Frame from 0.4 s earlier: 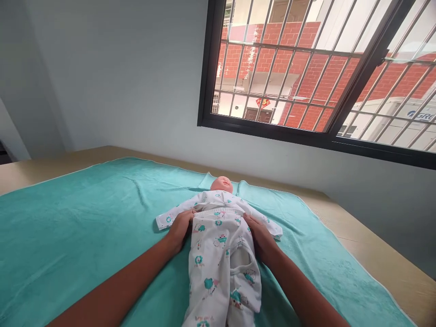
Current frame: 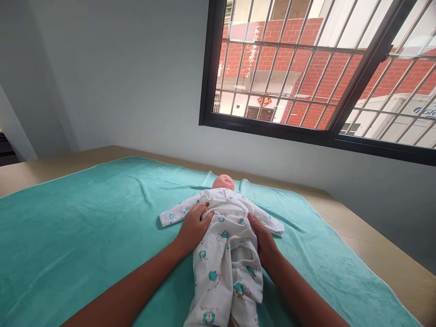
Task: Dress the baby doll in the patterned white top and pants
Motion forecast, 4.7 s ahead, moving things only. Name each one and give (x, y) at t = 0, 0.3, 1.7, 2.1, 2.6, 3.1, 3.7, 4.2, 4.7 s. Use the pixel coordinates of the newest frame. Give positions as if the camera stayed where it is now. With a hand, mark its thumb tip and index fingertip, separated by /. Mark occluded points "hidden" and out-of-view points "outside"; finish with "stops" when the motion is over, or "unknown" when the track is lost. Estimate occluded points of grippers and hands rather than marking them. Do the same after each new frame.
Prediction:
patterned white baby pants: (226, 263) (224, 261) (228, 252) (230, 246) (230, 246) (226, 252) (223, 252) (225, 254) (223, 259)
left hand: (212, 211)/(206, 219) (201, 207)/(197, 213) (206, 228)/(212, 216) (210, 226)/(215, 213) (213, 221)/(214, 212) (214, 222)/(210, 217) (207, 219)/(206, 218) (208, 217)/(206, 214) (216, 213)/(212, 210)

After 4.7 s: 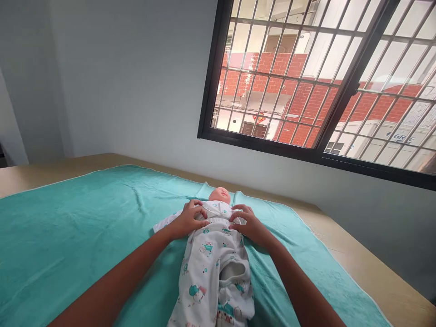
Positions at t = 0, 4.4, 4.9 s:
patterned white baby pants: (215, 270) (213, 289) (213, 295)
left hand: (210, 222)/(207, 219) outside outside

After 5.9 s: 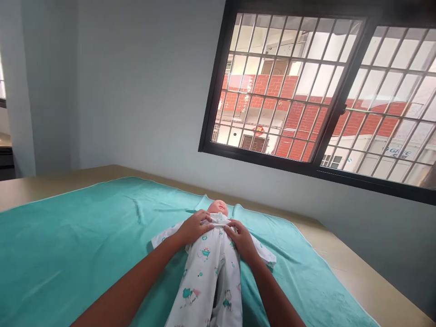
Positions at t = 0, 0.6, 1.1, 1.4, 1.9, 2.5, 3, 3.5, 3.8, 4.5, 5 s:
patterned white baby pants: (211, 272) (211, 266) (207, 298) stops
patterned white baby top: (217, 219) (217, 218) (218, 219) (222, 221) (214, 218) (215, 221) (217, 224) (217, 225) (218, 226) (218, 237) (218, 238)
left hand: (213, 223)/(212, 223) (208, 215)/(208, 217) (202, 216)/(199, 218) (220, 222)/(213, 226) (233, 240)/(232, 243) (230, 252)/(233, 238) (225, 253)/(231, 249) (240, 258)/(240, 255) (234, 258)/(237, 255) (201, 260)/(205, 260) (190, 269)/(203, 265)
right hand: (226, 226)/(225, 228) (234, 226)/(234, 227) (237, 227)/(237, 234) (238, 227)/(236, 232) (236, 225)/(234, 227) (234, 229)/(239, 231) (238, 267)/(245, 274) (241, 266)/(247, 277) (233, 277)/(238, 287) (224, 285)/(213, 276) (224, 285)/(222, 281)

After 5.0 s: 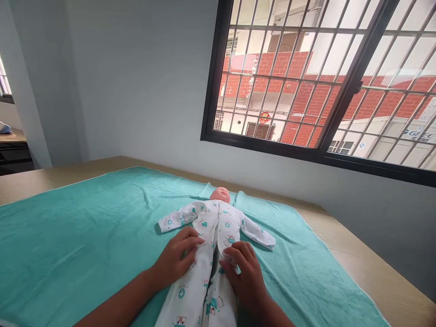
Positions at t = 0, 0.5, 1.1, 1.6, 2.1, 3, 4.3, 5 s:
patterned white baby pants: (206, 275) (206, 275) (216, 265) (212, 266) (213, 268) stops
left hand: (193, 247)/(204, 244) (195, 246)/(196, 236) (213, 241)/(211, 225) (206, 239)/(202, 220) (191, 242)/(186, 248) (212, 241)/(212, 242) (217, 228)/(215, 231) (219, 223)/(215, 231)
right hand: (223, 260)/(222, 257) (233, 261)/(234, 255) (237, 281)/(231, 286) (231, 266)/(222, 258) (229, 253)/(223, 248) (243, 252)/(245, 263) (223, 230)/(225, 238) (220, 220)/(223, 233)

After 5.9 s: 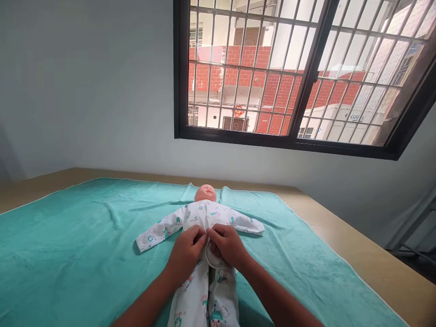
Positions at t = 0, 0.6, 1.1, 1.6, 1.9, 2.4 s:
left hand: (208, 233)/(204, 244) (211, 236)/(205, 245) (209, 237)/(207, 245) (204, 237)/(207, 245) (204, 236)/(206, 243) (160, 220)/(156, 217)
right hand: (208, 229)/(212, 243) (207, 232)/(212, 241) (208, 230)/(213, 242) (208, 230)/(213, 242) (207, 233)/(210, 236) (247, 215)/(249, 218)

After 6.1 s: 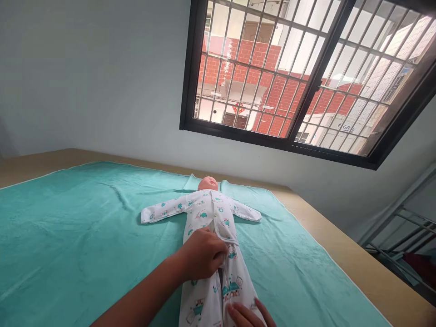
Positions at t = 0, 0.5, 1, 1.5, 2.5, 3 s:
left hand: (220, 255)/(226, 260) (219, 269)/(215, 271) (225, 243)/(221, 253) (212, 231)/(211, 228) (203, 243)/(213, 238) (216, 243)/(217, 247)

